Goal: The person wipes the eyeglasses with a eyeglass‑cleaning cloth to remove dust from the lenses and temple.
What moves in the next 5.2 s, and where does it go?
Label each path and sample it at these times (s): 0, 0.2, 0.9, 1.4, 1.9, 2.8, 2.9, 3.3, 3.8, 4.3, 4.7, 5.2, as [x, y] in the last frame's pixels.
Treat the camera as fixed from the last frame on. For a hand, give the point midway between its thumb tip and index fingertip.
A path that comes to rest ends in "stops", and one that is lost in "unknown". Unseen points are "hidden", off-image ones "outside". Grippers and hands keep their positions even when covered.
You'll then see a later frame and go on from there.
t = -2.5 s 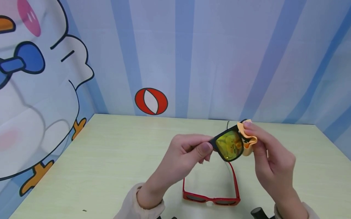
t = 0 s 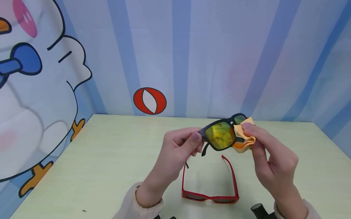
black sunglasses with yellow mirrored lenses: [230, 127] [230, 128] [233, 129] [221, 133] [220, 155] [217, 194] [221, 192] [217, 192] [218, 194] [217, 189] [217, 186] [220, 190]
orange cleaning cloth: [243, 136] [248, 137] [244, 129] [242, 140] [238, 162] [232, 159] [227, 165] [214, 173] [212, 176] [213, 171] [213, 172] [212, 175]
left hand: [203, 136] [199, 137] [201, 138] [201, 136] [207, 158] [203, 142] [203, 141] [203, 132] [205, 133] [202, 130] [199, 127] [205, 131]
right hand: [243, 133] [249, 128] [240, 132] [236, 133] [221, 146] [227, 146] [222, 150] [212, 164] [208, 166] [208, 161] [213, 164] [207, 164]

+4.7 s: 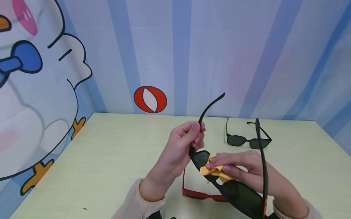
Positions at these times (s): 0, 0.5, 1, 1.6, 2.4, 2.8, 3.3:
black sunglasses with yellow mirrored lenses: [218, 185] [220, 188] [215, 188] [221, 179] [220, 194] [222, 197] hidden
orange cleaning cloth: [214, 171] [213, 174] [211, 175] [215, 169] [214, 178] [223, 183] hidden
left hand: [200, 126] [206, 130] [202, 128] [199, 128] [207, 136] [211, 138] unknown
right hand: [213, 163] [208, 163] [209, 168] [212, 159] [210, 168] [217, 172] unknown

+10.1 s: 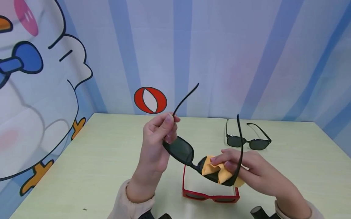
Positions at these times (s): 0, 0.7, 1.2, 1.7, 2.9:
black sunglasses with yellow mirrored lenses: [195, 167] [194, 172] [194, 173] [193, 175] hidden
orange cleaning cloth: [219, 171] [225, 185] [224, 190] [222, 197] hidden
right hand: [216, 161] [229, 173] [225, 184] [227, 191] unknown

